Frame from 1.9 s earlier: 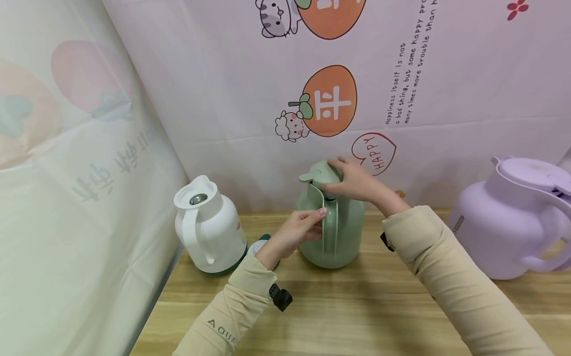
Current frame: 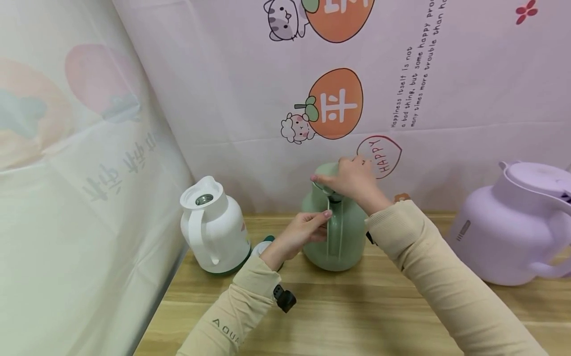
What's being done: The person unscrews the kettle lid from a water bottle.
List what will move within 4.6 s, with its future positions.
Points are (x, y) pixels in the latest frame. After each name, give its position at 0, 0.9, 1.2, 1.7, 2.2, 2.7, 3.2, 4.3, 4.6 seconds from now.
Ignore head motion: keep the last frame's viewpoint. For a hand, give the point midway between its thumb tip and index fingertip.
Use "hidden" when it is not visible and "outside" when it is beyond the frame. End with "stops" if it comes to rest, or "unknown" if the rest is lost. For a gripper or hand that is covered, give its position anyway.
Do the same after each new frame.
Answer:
green kettle lid with white stopper: (328, 176) (329, 176) (328, 176) (328, 175) (332, 170) (342, 165) (370, 160) (389, 194) (390, 202)
right hand: (334, 171) (334, 173) (334, 172) (334, 173) (335, 163) (350, 151) (384, 147) (406, 184) (405, 191)

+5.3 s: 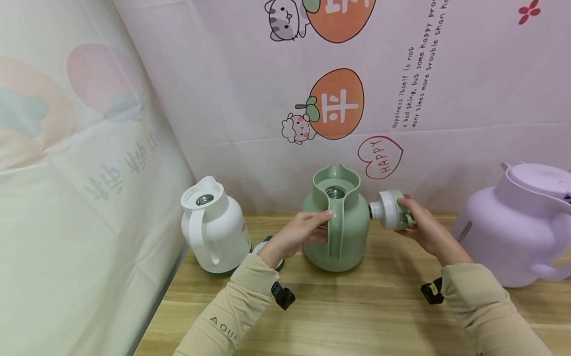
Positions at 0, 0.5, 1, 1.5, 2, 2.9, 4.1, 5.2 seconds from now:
green kettle lid with white stopper: (391, 211) (391, 214) (391, 220) (389, 230) (386, 237) (384, 243) stops
right hand: (407, 195) (401, 203) (399, 213) (395, 222) (396, 233) (403, 237) (405, 246) (404, 247)

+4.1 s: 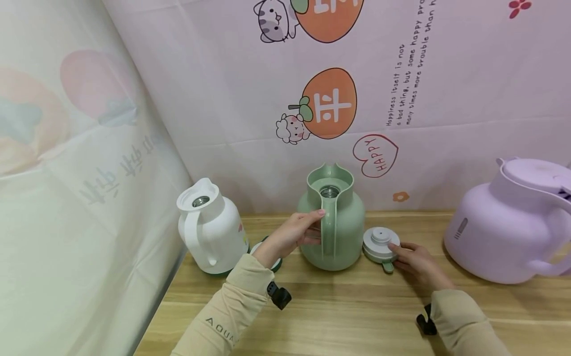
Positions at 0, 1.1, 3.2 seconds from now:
left hand: (333, 220) (331, 215) (510, 252)

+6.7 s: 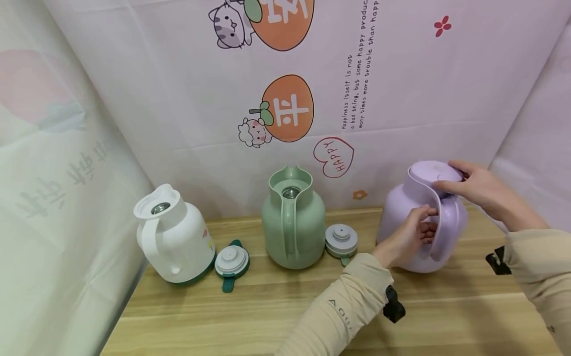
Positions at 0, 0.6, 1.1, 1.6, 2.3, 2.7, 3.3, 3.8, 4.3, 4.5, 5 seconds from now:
purple thermos kettle: (421, 224) (413, 224) (406, 223) stops
purple kettle lid: (434, 173) (422, 173) (411, 173) stops
left hand: (444, 211) (429, 210) (419, 209) (421, 210) (423, 216) (424, 217) (422, 221) stops

